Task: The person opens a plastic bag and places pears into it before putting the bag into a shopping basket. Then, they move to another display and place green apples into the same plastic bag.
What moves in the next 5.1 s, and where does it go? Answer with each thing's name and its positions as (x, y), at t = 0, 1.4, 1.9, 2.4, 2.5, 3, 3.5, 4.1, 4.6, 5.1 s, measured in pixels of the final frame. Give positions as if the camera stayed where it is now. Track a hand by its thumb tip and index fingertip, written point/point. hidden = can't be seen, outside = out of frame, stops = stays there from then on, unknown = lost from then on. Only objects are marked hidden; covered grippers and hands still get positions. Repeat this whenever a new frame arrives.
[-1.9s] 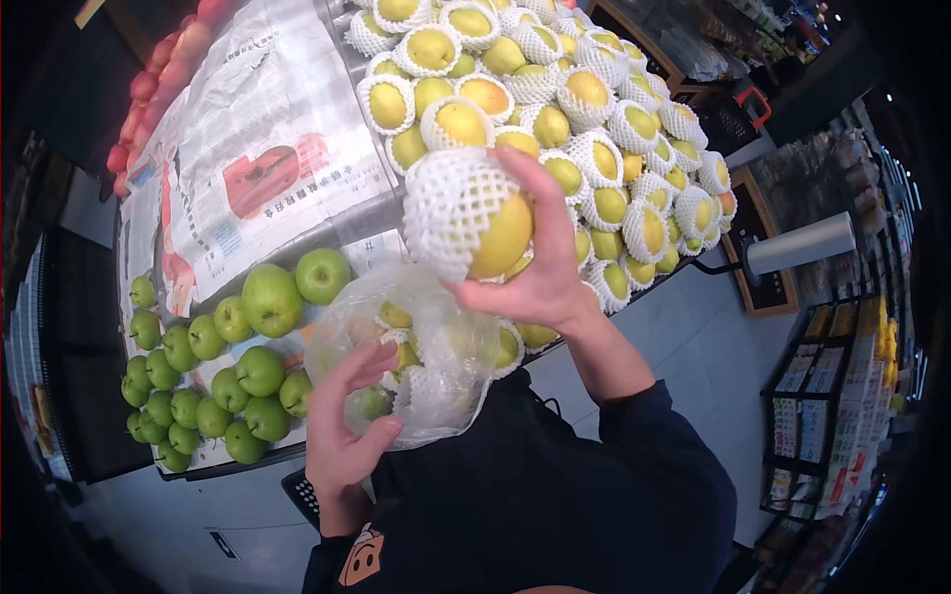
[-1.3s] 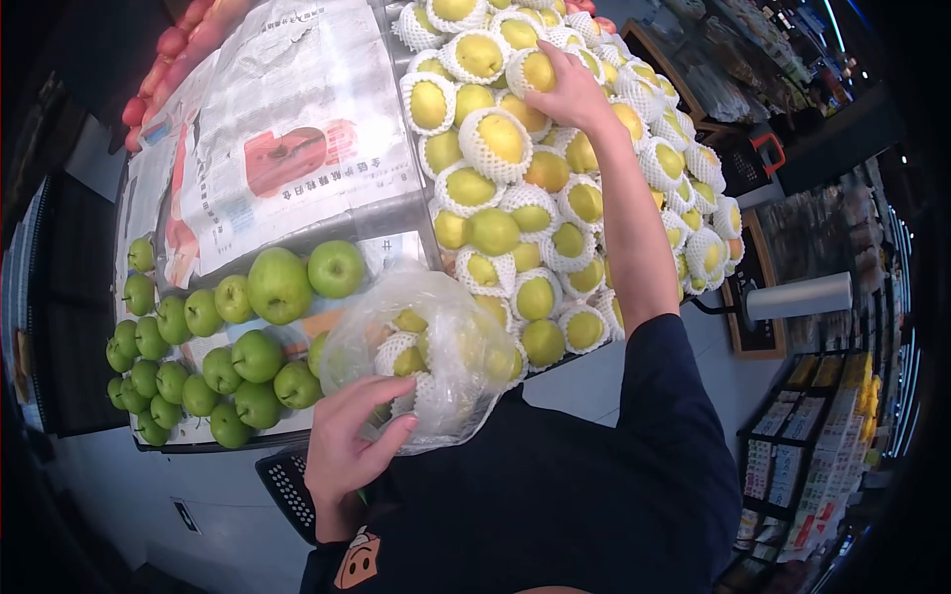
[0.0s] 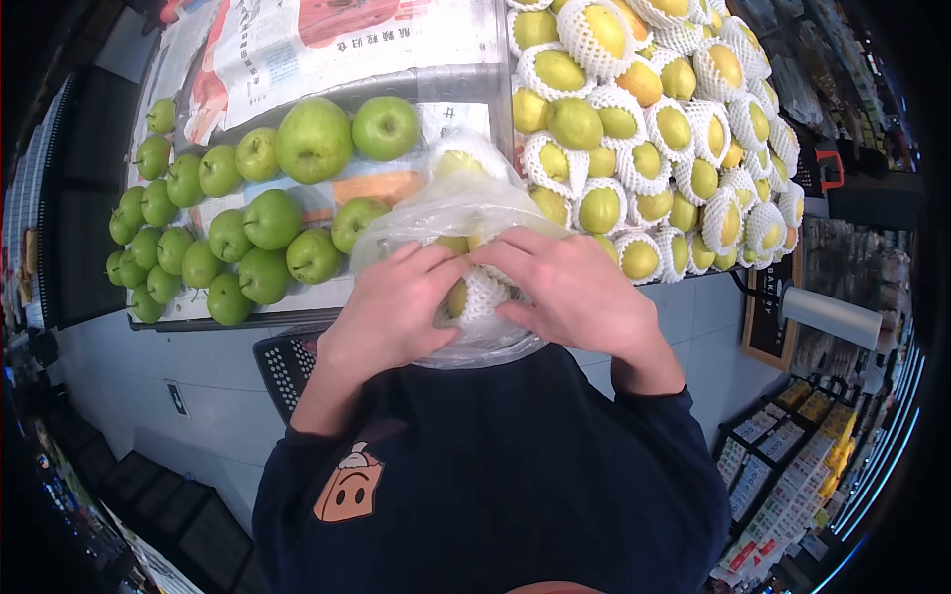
yellow pear in white foam net: (475, 297) (458, 298) (457, 233) (478, 251) (485, 254) (456, 237) (594, 232) (644, 216) stops
yellow pear in white foam net: (450, 245) (450, 245) (450, 245) (450, 245) (450, 245) (450, 245) (450, 245) (450, 245) (465, 252) (483, 260)
clear plastic bag: (458, 260) (454, 259) (469, 322) (469, 322) (469, 322) (469, 322) (469, 322) (469, 322) (488, 248) (480, 239)
left hand: (450, 331)/(467, 260) (460, 331)/(461, 256) (436, 274)/(429, 196) (497, 304)/(432, 176) (486, 304)/(445, 187) (446, 283)/(420, 195) (492, 325)/(454, 222) (458, 289)/(462, 254) (485, 289)/(494, 234) (476, 296)/(477, 216)
right hand: (514, 309)/(487, 261) (505, 280)/(493, 242) (471, 295)/(484, 177) (512, 252)/(496, 182) (528, 238)/(491, 187) (487, 271)/(507, 185) (554, 281)/(650, 176) (632, 234)/(674, 193) (515, 286)/(498, 264) (542, 281)/(530, 217)

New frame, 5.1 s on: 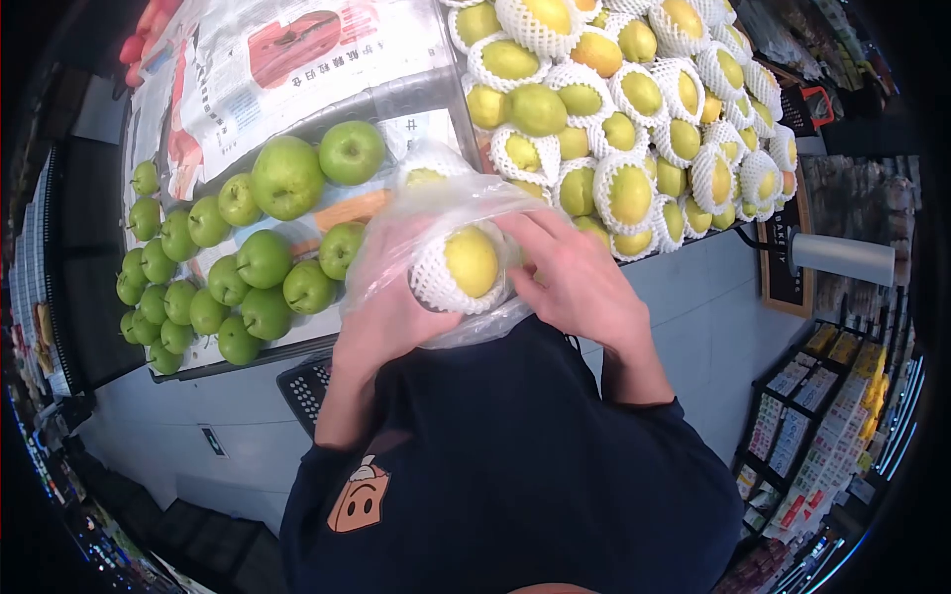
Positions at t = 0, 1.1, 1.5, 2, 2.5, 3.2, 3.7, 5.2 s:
yellow pear in white foam net: (461, 266) (459, 247) (460, 262) (441, 280) (699, 176) (680, 184) stops
yellow pear in white foam net: hidden hidden hidden hidden (441, 261) (441, 261) (421, 274) (438, 265)
clear plastic bag: (441, 249) (460, 245) (460, 245) (460, 245) (460, 245) (460, 245) (416, 258) (462, 245)
left hand: (460, 302)/(445, 224) (441, 295)/(402, 229) (457, 313)/(411, 220) (481, 324)/(423, 217) (445, 321)/(434, 246) (422, 290)/(419, 239) (389, 286)/(386, 252) (459, 318)/(419, 223)
right hand: (522, 277)/(496, 215) (469, 289)/(470, 211) (470, 301)/(469, 219) (461, 333)/(427, 253) (668, 192)/(724, 149) (671, 199)/(698, 167) (443, 271)/(424, 257) (508, 245)/(466, 227)

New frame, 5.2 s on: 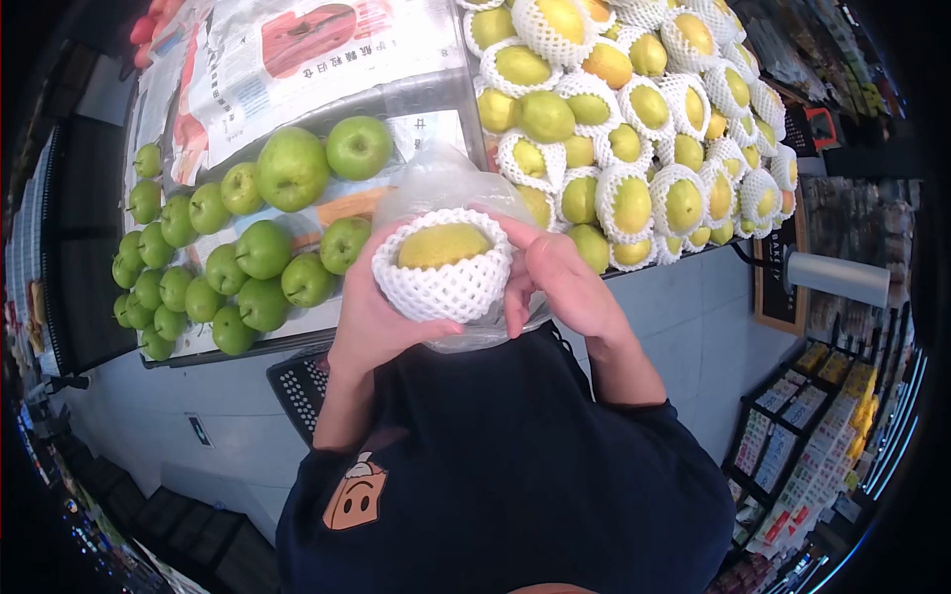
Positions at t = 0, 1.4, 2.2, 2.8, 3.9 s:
yellow pear in white foam net: (443, 264) (432, 261) (635, 216) (563, 195) (564, 195)
yellow-green pear in white foam net: (438, 169) (438, 169) (438, 169) (438, 169) (425, 243)
clear plastic bag: (453, 238) (453, 238) (453, 238) (453, 238) (433, 240)
left hand: (462, 318)/(426, 222) (420, 284)/(398, 213) (438, 308)/(431, 248) (430, 284)/(443, 261) (436, 283)/(398, 188)
right hand: (515, 248)/(472, 229) (468, 296)/(499, 196) (578, 262)/(680, 165) (564, 218)/(584, 156) (489, 246)/(463, 170)

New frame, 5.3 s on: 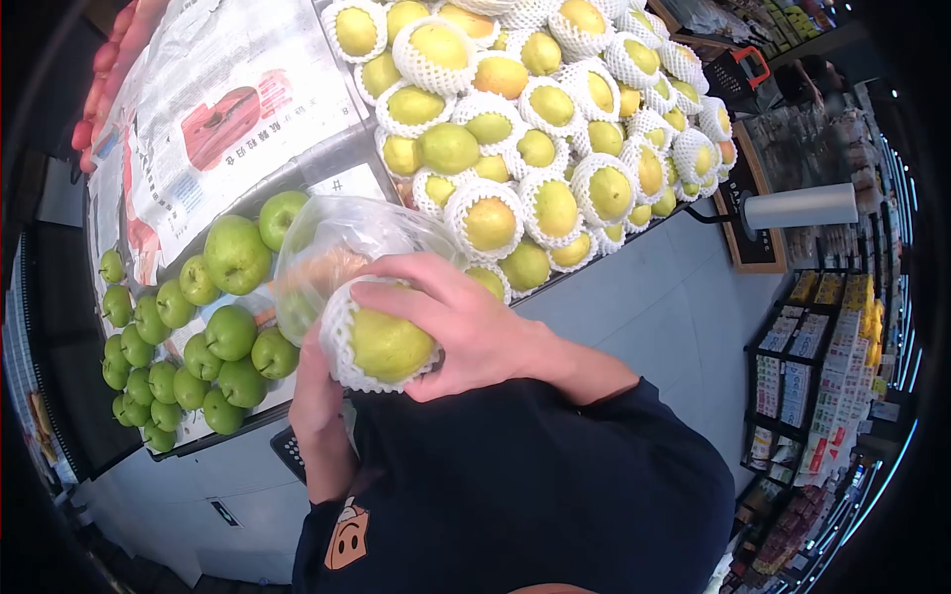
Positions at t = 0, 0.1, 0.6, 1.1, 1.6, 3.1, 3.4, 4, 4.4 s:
yellow-green pear in white foam net: (380, 336) (419, 289) (556, 131) stops
clear plastic bag: (357, 260) (357, 260) (357, 260) (360, 271) (250, 327) (356, 260) (358, 221) (362, 251) (362, 251)
black shopping basket with green handle: (288, 451) (288, 451) (288, 451) (288, 451) (288, 451) (288, 451) (288, 451) (288, 451) (333, 480)
left hand: (295, 343)/(338, 284) (309, 350)/(346, 271) (395, 354)/(374, 302) (386, 325)/(384, 308) (199, 397)/(220, 372) (389, 389)/(376, 337) (413, 309)/(372, 262) (384, 411)/(347, 405) (383, 489)/(395, 484)
right hand: (411, 368)/(362, 281) (436, 333)/(419, 225) (543, 162)/(578, 97) (520, 219)/(541, 163) (462, 298)/(448, 217) (339, 176)/(324, 144) (387, 249)/(365, 204) (444, 382)/(434, 385) (431, 418)/(420, 422)

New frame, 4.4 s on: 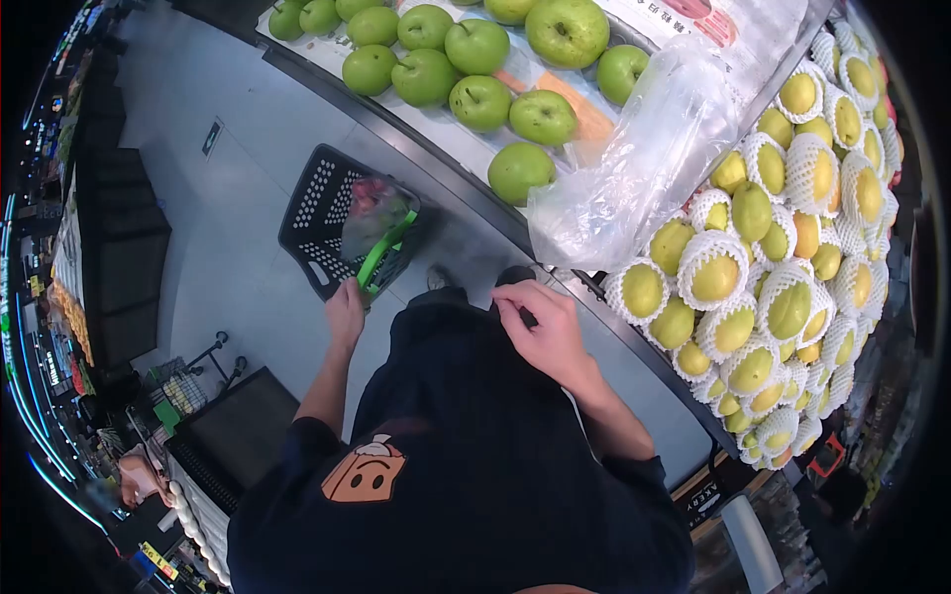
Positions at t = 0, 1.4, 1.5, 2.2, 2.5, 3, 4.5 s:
black shopping basket with green handle: (351, 223) (194, 227) (191, 209) (187, 140) (170, 121) (170, 81) outside
left hand: (351, 278)/(358, 288) (285, 253)/(291, 264) (276, 246)/(281, 254) (213, 200)/(225, 201) (206, 166)/(213, 168) (206, 108)/(210, 111) outside
right hand: (505, 303)/(498, 293) (290, 214)/(296, 213) (281, 209)/(288, 209) (241, 182)/(246, 188) (225, 158)/(228, 164) (221, 110)/(224, 113) outside

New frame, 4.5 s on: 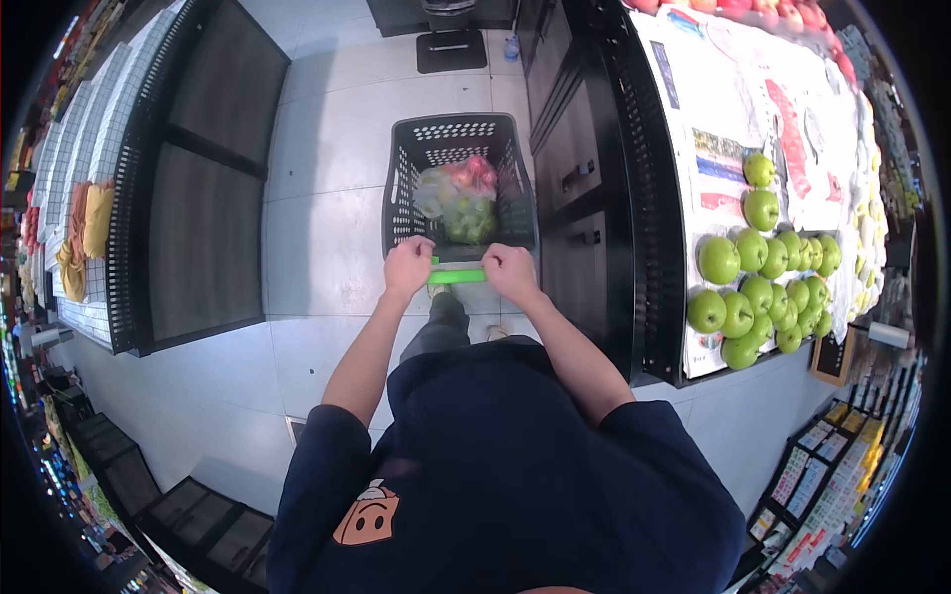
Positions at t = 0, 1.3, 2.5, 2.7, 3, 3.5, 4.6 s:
black shopping basket with green handle: (458, 190) (457, 28) (430, 5) (429, 7) (432, 13) (435, 52) (436, 15)
plastic bag of green apples: (468, 218) (468, 218) (468, 218) (468, 218) (468, 218) (468, 218) (446, 56)
left hand: (425, 243)/(430, 245) (410, 68)/(414, 71) (420, 46)/(422, 49) (418, 46)/(420, 48) (413, 46)/(416, 47) stops
right hand: (491, 256)/(487, 261) (470, 61)/(466, 66) (468, 45)/(461, 49) (463, 49)/(458, 53) (463, 74)/(465, 77) (461, 94)/(463, 79) (457, 64)/(453, 67)

